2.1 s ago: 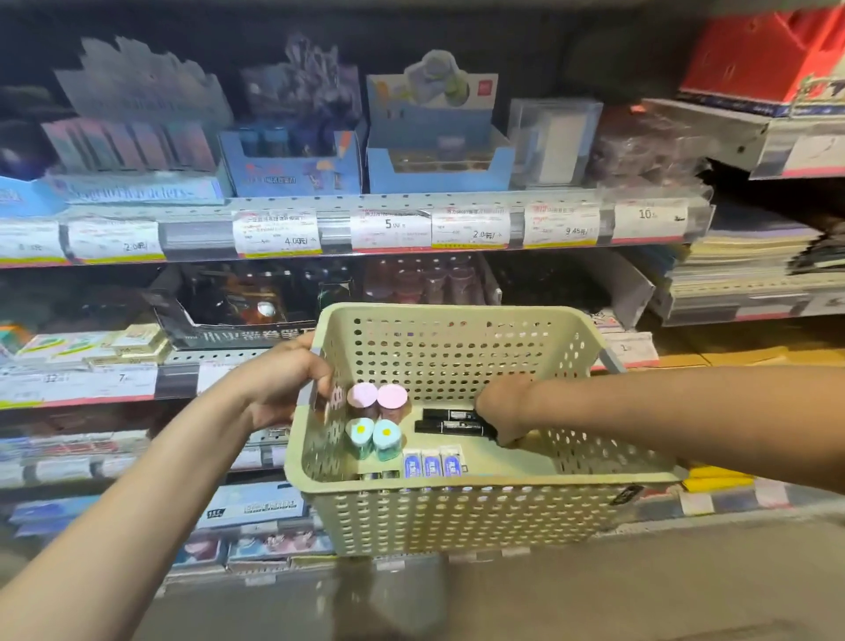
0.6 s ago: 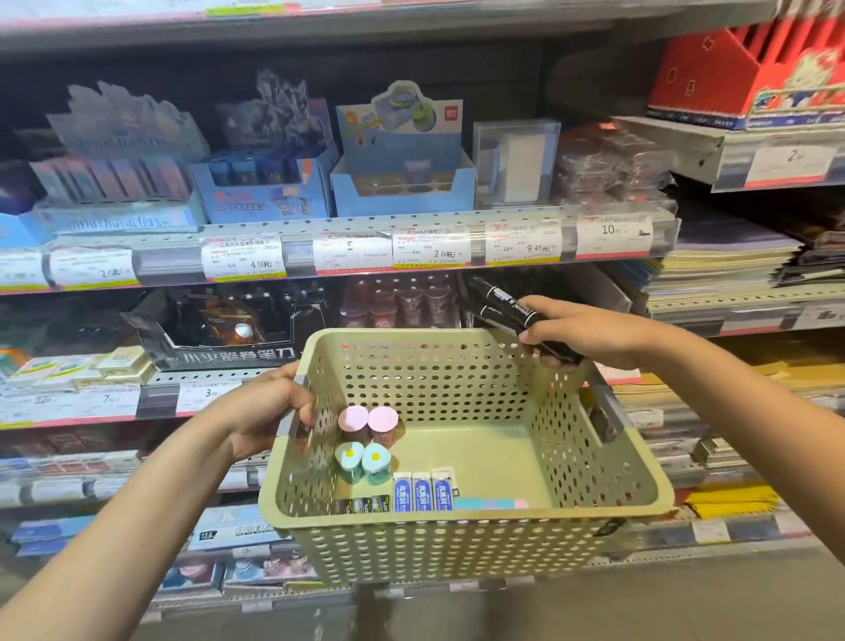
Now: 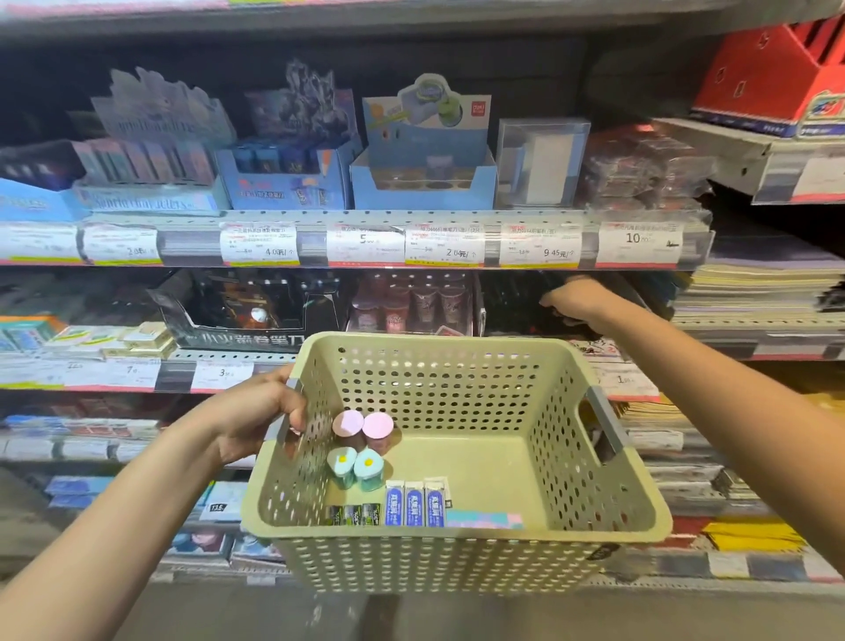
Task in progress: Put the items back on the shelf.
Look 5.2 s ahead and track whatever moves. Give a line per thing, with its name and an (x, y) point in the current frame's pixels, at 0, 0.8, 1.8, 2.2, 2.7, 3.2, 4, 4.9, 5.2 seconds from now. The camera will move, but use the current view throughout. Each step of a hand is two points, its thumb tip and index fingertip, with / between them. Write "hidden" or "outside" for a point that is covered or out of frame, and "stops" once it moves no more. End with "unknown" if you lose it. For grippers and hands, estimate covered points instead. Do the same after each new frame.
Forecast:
green perforated plastic basket: (449, 460) (444, 460) (421, 459) (416, 456) (410, 460) (413, 456) (401, 457) (398, 461) (393, 462)
pink cup-shaped eraser: (378, 430) (378, 430) (378, 430) (378, 430) (378, 430) (355, 422) (362, 427) (381, 364) (414, 322)
left hand: (303, 430)/(335, 395) (283, 438)/(321, 402) (258, 429)/(300, 396) (260, 419)/(304, 389) (269, 417)/(296, 391) (265, 415)/(298, 387) (258, 419)/(302, 385) (253, 422)/(298, 390) (250, 427)/(293, 399)
right hand: (541, 300)/(544, 307) (512, 281)/(522, 270) (521, 289)/(525, 293) (455, 341)/(467, 355) (385, 415)/(362, 390) (363, 426)/(354, 393) (358, 437)/(356, 399) (383, 372)/(375, 345) (415, 315)/(418, 305)

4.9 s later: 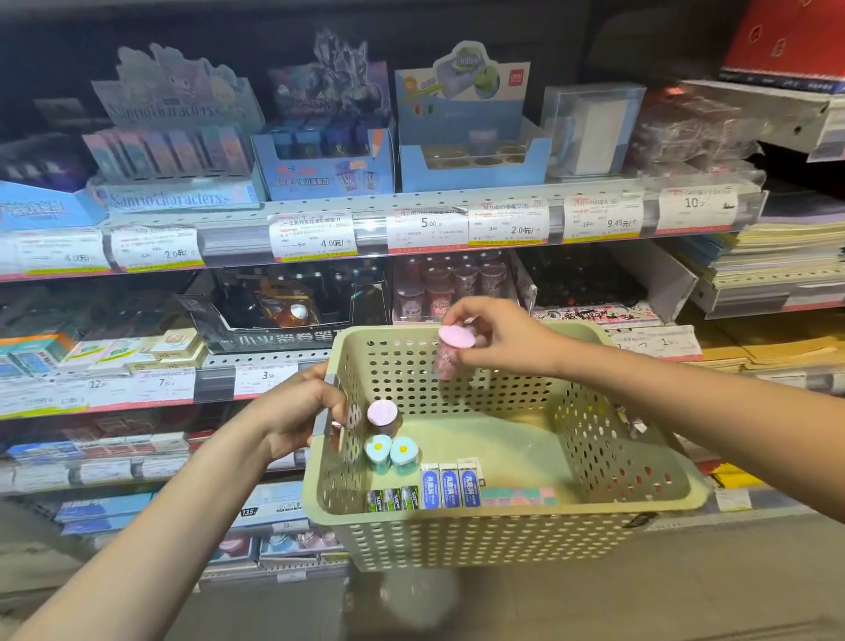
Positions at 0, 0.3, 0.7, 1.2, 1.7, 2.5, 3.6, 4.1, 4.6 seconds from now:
pink cup-shaped eraser: (453, 350) (478, 304) (479, 291) (471, 296) stops
lilac cup-shaped eraser: (383, 416) (383, 416) (383, 416) (383, 416) (383, 416) (383, 416) (383, 421) (409, 397) (473, 296)
left hand: (339, 423)/(373, 385) (337, 428)/(369, 395) (330, 432)/(360, 403) (326, 436)/(358, 404) (330, 432)/(361, 403) (334, 432)/(363, 402) (330, 429)/(364, 398) (326, 427)/(356, 395) (323, 426)/(354, 395)
right hand: (455, 358)/(442, 332) (478, 297)/(477, 287) (477, 287)/(480, 275) (468, 299)/(467, 282) (470, 298)/(467, 289) (415, 375)/(400, 370) (392, 414)/(374, 408) (413, 410)/(413, 382) (474, 299)/(483, 273)

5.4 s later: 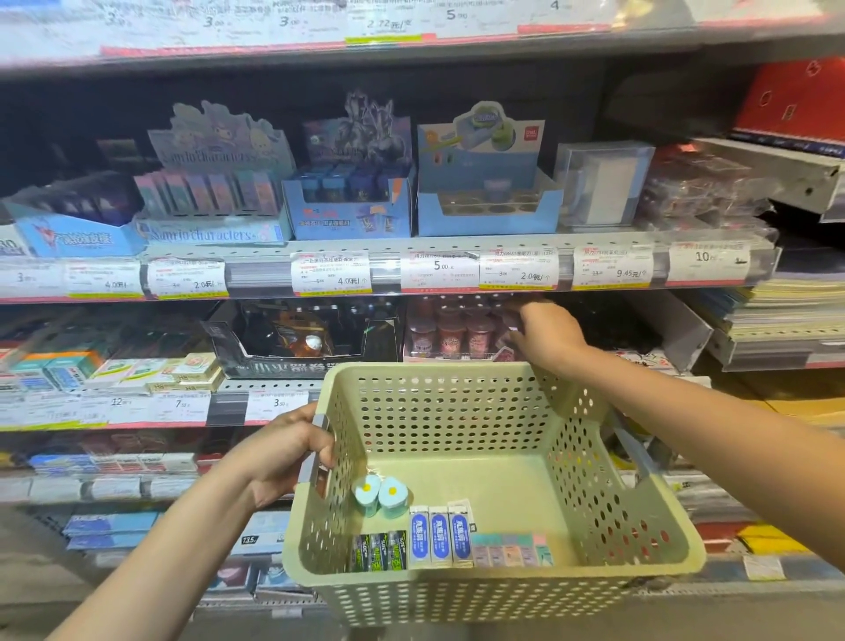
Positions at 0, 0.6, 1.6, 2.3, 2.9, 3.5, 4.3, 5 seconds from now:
green perforated plastic basket: (478, 489) (484, 485) (464, 492) (465, 490) (470, 481) (472, 475) (478, 455) (474, 456)
teal sharpener with daisy lid: (393, 496) (393, 496) (393, 496) (393, 496) (386, 476) (417, 369) (476, 191) (473, 194)
left hand: (328, 467)/(363, 428) (330, 461)/(365, 428) (310, 465)/(344, 433) (310, 460)/(346, 428) (317, 452)/(355, 417) (313, 440)/(354, 408) (312, 432)/(351, 400) (311, 436)/(353, 396)
right hand: (505, 333)/(514, 326) (506, 334)/(510, 320) (513, 333)/(509, 320) (385, 490)/(383, 451) (393, 489)/(385, 441) (420, 373)/(417, 347) (475, 183)/(475, 163) (468, 197)/(465, 182)

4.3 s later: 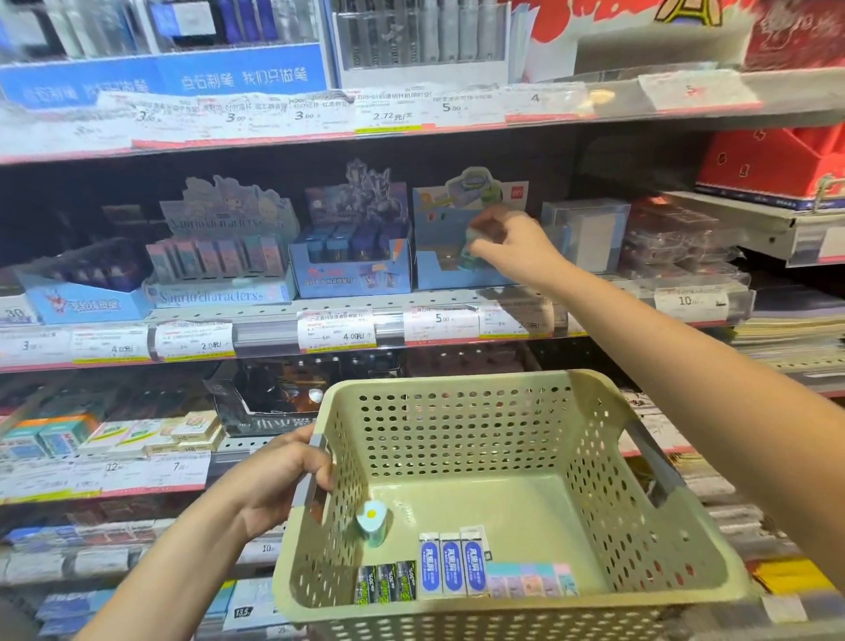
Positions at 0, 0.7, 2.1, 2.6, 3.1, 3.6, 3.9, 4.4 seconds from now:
green perforated plastic basket: (491, 509) (487, 509) (482, 519) (480, 522) (486, 522) (489, 524) (490, 523) (487, 517)
teal sharpener with daisy lid: (372, 521) (372, 521) (372, 521) (361, 525) (382, 473) (443, 323) (501, 240) (501, 244)
left hand: (324, 493)/(361, 457) (323, 497)/(363, 452) (313, 495)/(346, 459) (312, 505)/(345, 463) (315, 495)/(347, 460) (324, 494)/(354, 453) (320, 496)/(354, 453) (315, 497)/(351, 455)
right hand: (470, 241)/(469, 222) (464, 253)/(459, 238) (402, 468)/(391, 473) (359, 551)/(372, 509) (389, 475)/(370, 450) (450, 310)/(430, 293) (500, 221)/(484, 206) (491, 242)/(495, 221)

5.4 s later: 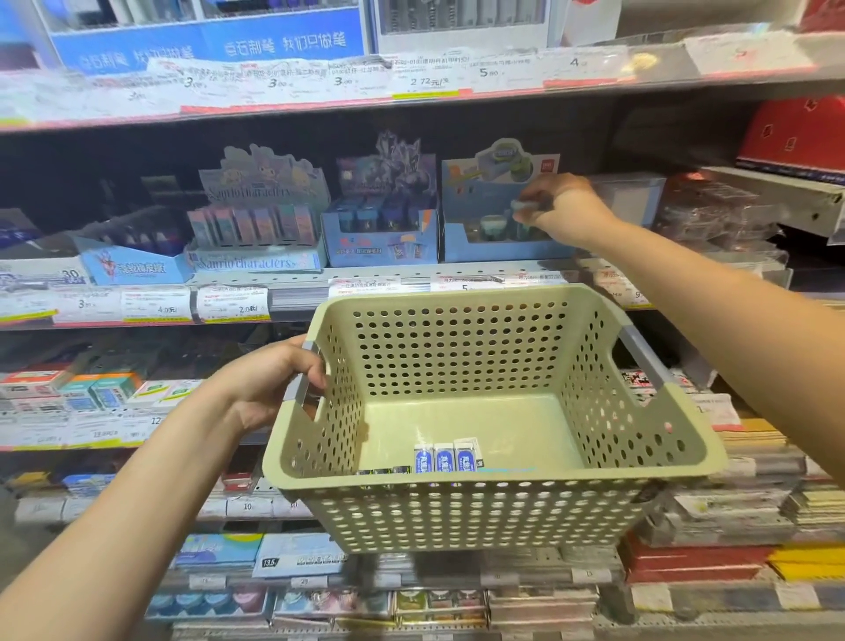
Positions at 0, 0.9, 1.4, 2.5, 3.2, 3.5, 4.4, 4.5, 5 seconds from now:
green perforated plastic basket: (482, 420) (466, 415) (465, 414) (385, 436) (294, 441) (284, 443) (127, 447) (109, 446) (135, 440)
left hand: (319, 390)/(345, 364) (307, 382)/(337, 358) (309, 381)/(338, 357) (218, 398)/(261, 367) (106, 418)/(159, 380) (74, 434)/(133, 393) outside/(25, 382) outside/(11, 382) outside/(44, 376)
right hand: (511, 211)/(517, 199) (509, 215)/(524, 206) (504, 224)/(527, 216) (487, 264)/(485, 261) (436, 352)/(412, 322) (420, 345)/(401, 314) (278, 372)/(287, 337) (261, 373)/(276, 336) (205, 347)/(215, 325)

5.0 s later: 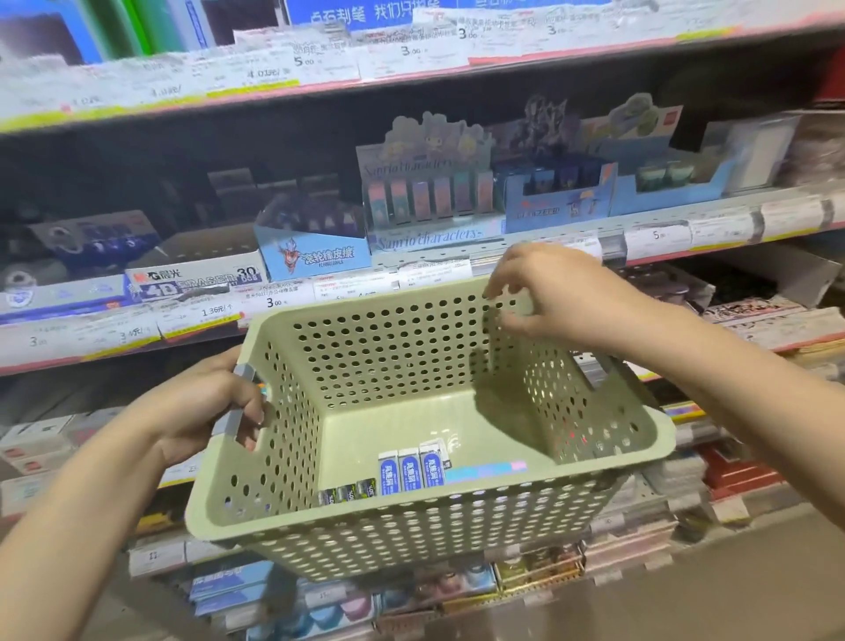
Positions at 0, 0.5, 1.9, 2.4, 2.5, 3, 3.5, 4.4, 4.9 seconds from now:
green perforated plastic basket: (420, 426) (475, 397) (479, 400) (473, 395) (475, 394) (471, 392) (474, 391) (465, 395) (467, 399)
pastel stick eraser: (454, 476) hidden (460, 361) (417, 181) (413, 178) (400, 188) (403, 203) stops
left hand: (249, 421)/(291, 378) (311, 402)/(334, 362) (306, 397)/(337, 358) (311, 393)/(332, 360) (312, 391)/(332, 360) (307, 388)/(335, 349) (311, 387)/(333, 348) (293, 389)/(326, 350) (294, 397)/(324, 357)
right hand: (493, 313)/(481, 294) (487, 458)/(485, 441) (459, 347)/(454, 339) (424, 164)/(412, 148) (419, 162)/(410, 148) (403, 168)/(389, 160) (400, 190)/(400, 189) (469, 361)/(484, 362) (495, 431)/(499, 440)

